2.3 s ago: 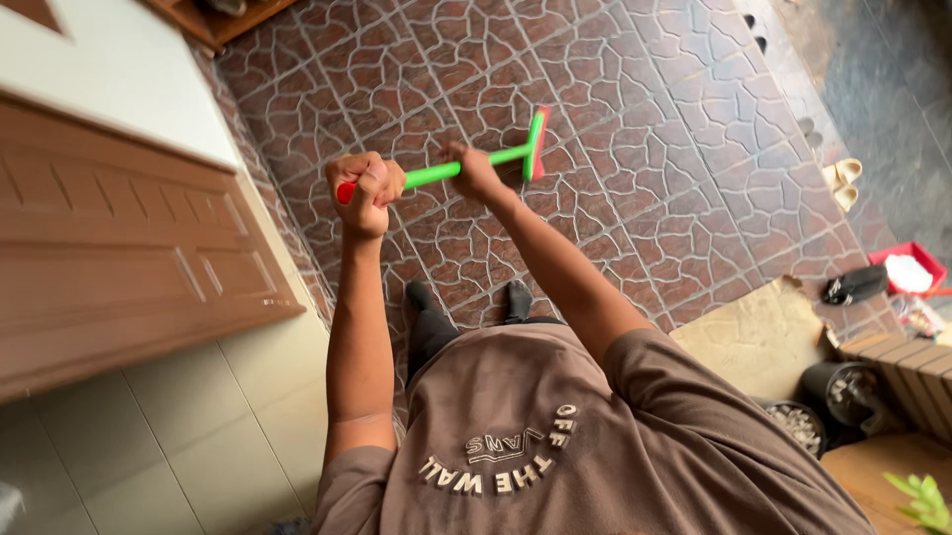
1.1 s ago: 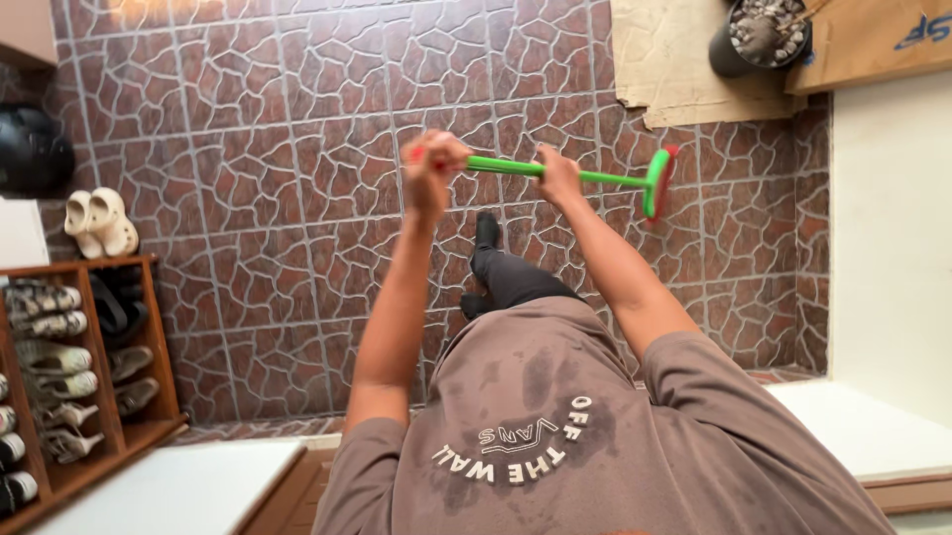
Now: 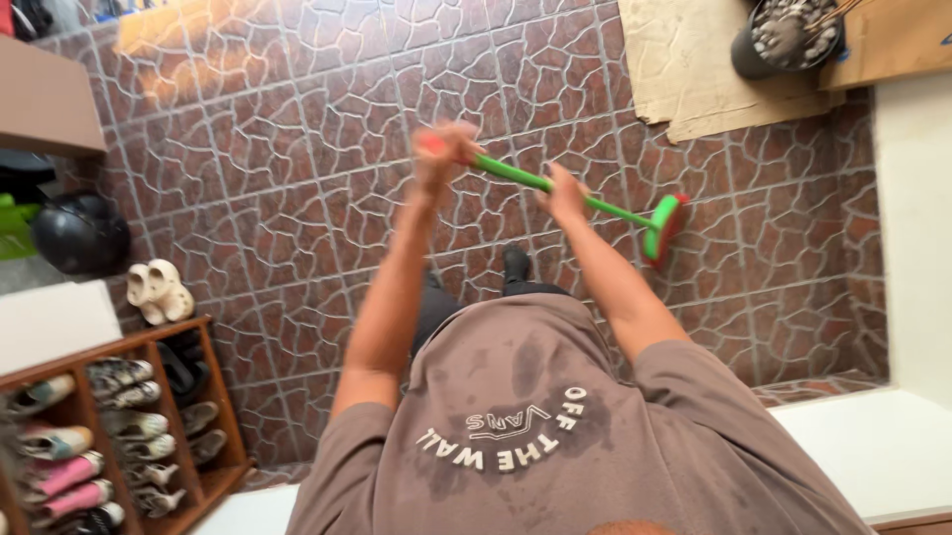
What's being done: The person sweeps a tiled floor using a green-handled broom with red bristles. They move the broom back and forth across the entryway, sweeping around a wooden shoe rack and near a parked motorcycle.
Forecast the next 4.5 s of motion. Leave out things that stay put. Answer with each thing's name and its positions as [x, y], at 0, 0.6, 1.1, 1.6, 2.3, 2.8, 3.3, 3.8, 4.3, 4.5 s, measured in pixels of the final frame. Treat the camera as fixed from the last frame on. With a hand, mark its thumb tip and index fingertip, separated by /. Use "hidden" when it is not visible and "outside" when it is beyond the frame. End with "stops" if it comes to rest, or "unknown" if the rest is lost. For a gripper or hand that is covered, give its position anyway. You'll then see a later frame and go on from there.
green broom with red bristles: [556, 187] [418, 64] [443, 100] [425, 135] [483, 170] [425, 90] [410, 95] [357, 7] [406, 25] [461, 2]
left hand: [463, 132]/[470, 140] [308, 55]/[312, 104] [289, 18]/[308, 58] [315, 119]/[328, 158] [391, 109]/[396, 140] [344, 54]/[348, 99] [248, 14]/[265, 53] [270, 51]/[282, 86] outside/[302, 18] [394, 20]/[399, 29]
right hand: [534, 185]/[547, 154] [416, 57]/[417, 40] [441, 100]/[456, 77] [428, 142]/[418, 116] [480, 174]/[498, 145] [427, 94]/[418, 74] [417, 104]/[418, 79] [362, 10]/outside [409, 44]/[400, 11] [453, 6]/outside

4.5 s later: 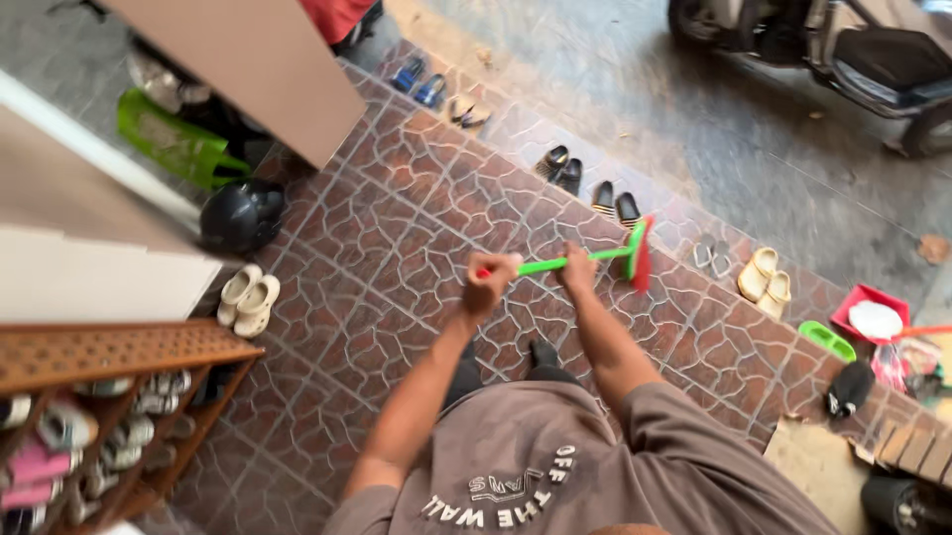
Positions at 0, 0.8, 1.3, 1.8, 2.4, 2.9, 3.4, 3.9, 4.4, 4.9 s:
green broom with red bristles: [565, 263] [563, 306] [538, 280] [559, 306] [503, 284] [490, 339] [458, 301] [481, 274] [480, 251] [475, 247]
left hand: [514, 265]/[513, 269] [456, 325]/[473, 348] [456, 343]/[482, 369] [464, 344]/[489, 367] [424, 364]/[453, 388] [382, 382]/[403, 401] [385, 389]/[410, 410] [388, 315]/[408, 330] [411, 347]/[444, 355] [406, 308]/[431, 318]
right hand: [555, 247]/[562, 229] [546, 308]/[539, 303] [522, 274]/[515, 268] [542, 303]/[529, 290] [492, 294]/[474, 268] [481, 344]/[464, 322] [461, 299]/[440, 282] [480, 287]/[460, 276] [476, 256]/[451, 247] [465, 266]/[454, 265]

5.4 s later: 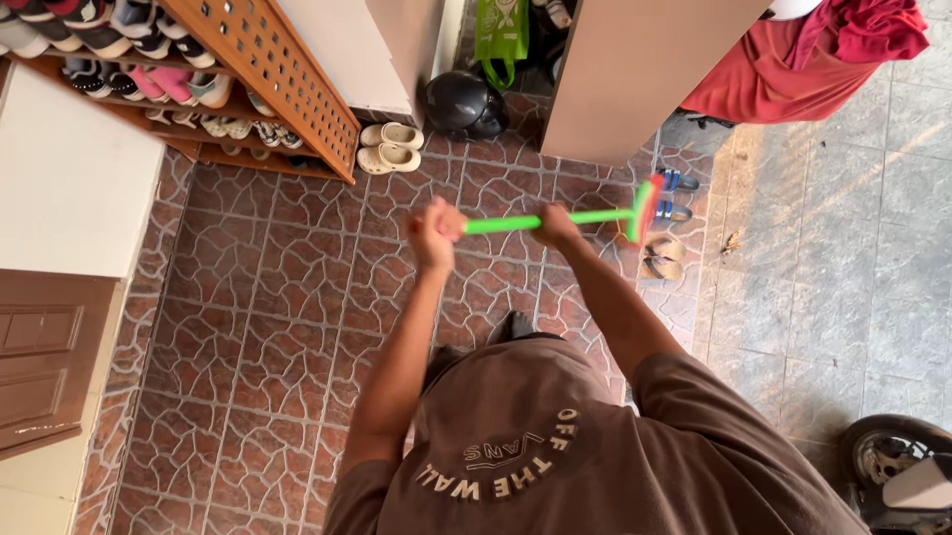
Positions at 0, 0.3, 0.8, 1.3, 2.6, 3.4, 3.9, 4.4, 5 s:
green broom with red bristles: [535, 221] [454, 191] [540, 280] [446, 222] [526, 320] [457, 316] [522, 328] [457, 343] [487, 355]
left hand: [438, 202]/[435, 232] [373, 165]/[367, 196] [457, 252]/[452, 279] [348, 193]/[344, 224] [456, 299]/[449, 324] [377, 277]/[372, 306] [427, 309]/[420, 337] [369, 306]/[368, 335] [372, 360]/[373, 388]
right hand: [527, 220]/[532, 218] [446, 196]/[444, 191] [530, 279]/[531, 279] [441, 222]/[444, 223] [523, 313]/[514, 304] [447, 306]/[444, 299] [524, 322]/[522, 313] [448, 328]/[447, 319] [493, 336]/[488, 320]

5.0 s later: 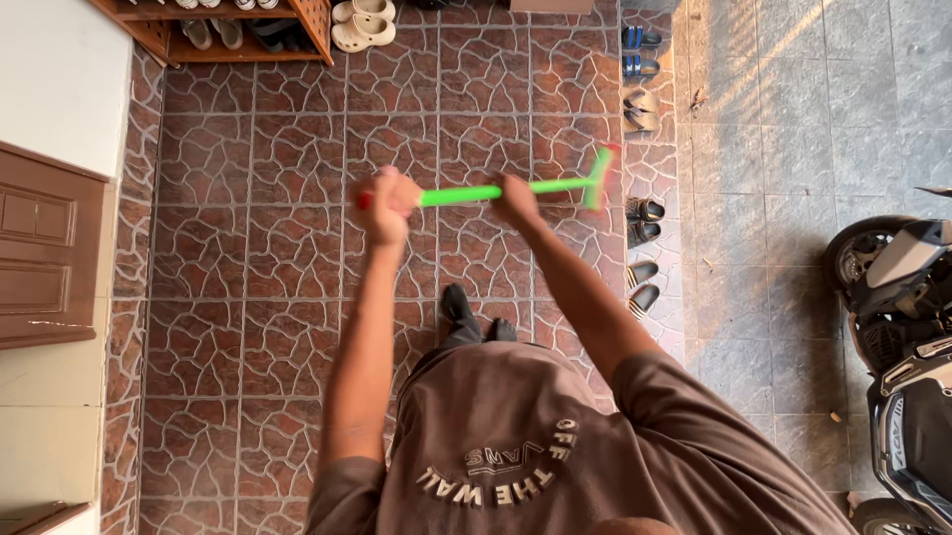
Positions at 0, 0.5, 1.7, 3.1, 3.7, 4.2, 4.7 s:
green broom with red bristles: [494, 192] [479, 259] [523, 290] [345, 202] [477, 252] [269, 190] [336, 252]
left hand: [386, 173]/[389, 208] [409, 202]/[405, 228] [444, 262]/[434, 288] [205, 213]/[215, 246] [377, 223]/[377, 252] [58, 173]/[74, 210] [220, 218]/[222, 244]
right hand: [494, 193]/[487, 178] [470, 254]/[469, 248] [520, 282]/[515, 272] [346, 199]/[343, 187] [464, 253]/[468, 249] [288, 190]/[288, 184] [347, 247]/[341, 238]

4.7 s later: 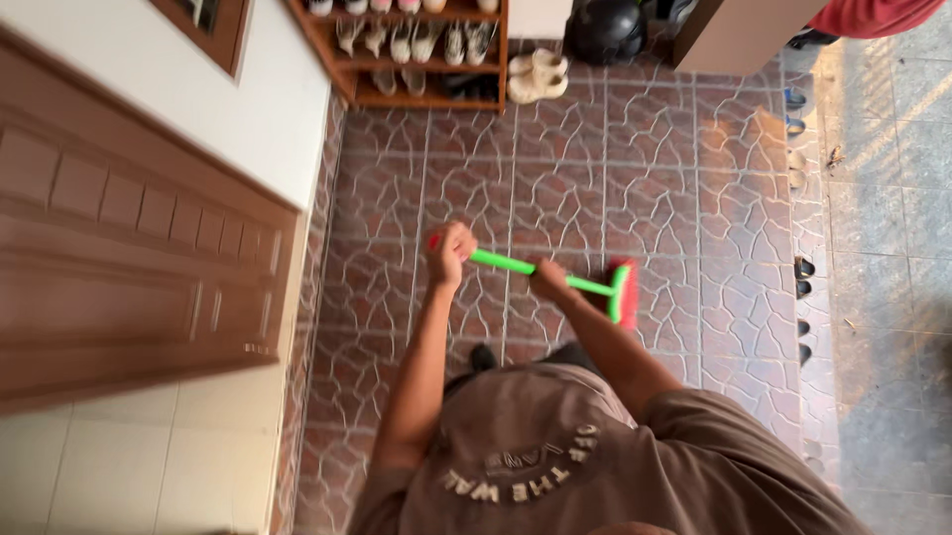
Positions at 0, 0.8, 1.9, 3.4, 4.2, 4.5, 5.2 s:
green broom with red bristles: [531, 269] [479, 250] [424, 271] [390, 259] [398, 248] [289, 192] [340, 212]
left hand: [458, 230]/[455, 253] [393, 190]/[398, 218] [331, 228]/[330, 252] [270, 269]/[272, 296] [271, 215]/[267, 242] [131, 200]/[142, 235] [221, 181]/[218, 207]
right hand: [525, 266]/[519, 258] [463, 252]/[472, 254] [429, 269]/[427, 261] [409, 259]/[406, 253] [411, 255]/[404, 247] [308, 199]/[304, 191] [365, 221]/[357, 210]

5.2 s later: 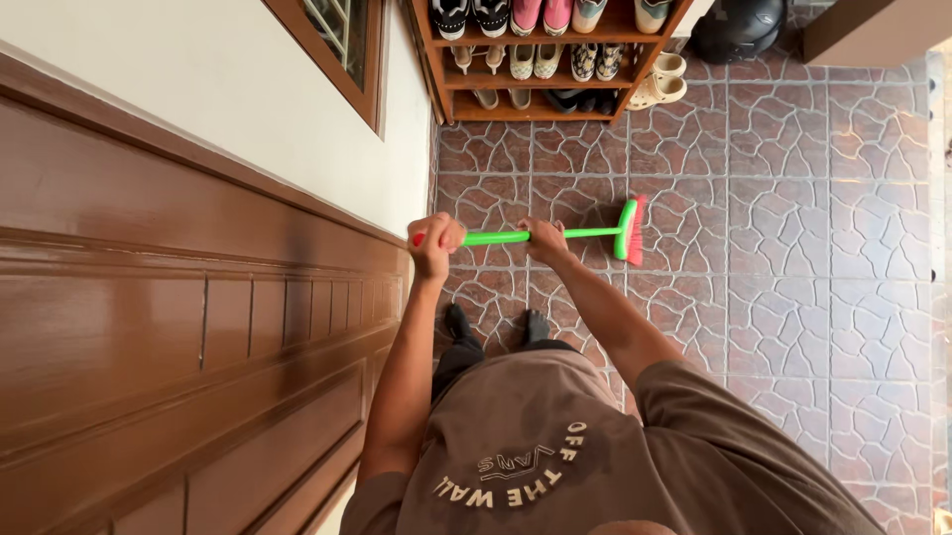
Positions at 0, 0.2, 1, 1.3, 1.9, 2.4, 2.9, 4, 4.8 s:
green broom with red bristles: [527, 236] [475, 205] [521, 236] [499, 209] [591, 244] [513, 183] [596, 256] [585, 290] [565, 306]
left hand: [441, 217]/[438, 244] [377, 200]/[374, 232] [430, 230]/[427, 255] [392, 224]/[392, 253] [523, 202]/[519, 226] [438, 185]/[434, 218] [526, 223]/[520, 250] [498, 273]/[492, 300] [483, 264]/[485, 293]
right hand: [525, 238]/[516, 227] [481, 206]/[471, 200] [518, 238]/[510, 227] [500, 208]/[490, 203] [576, 243]/[567, 232] [496, 188]/[491, 184] [582, 257]/[570, 248] [578, 287]/[572, 279] [556, 297]/[544, 288]

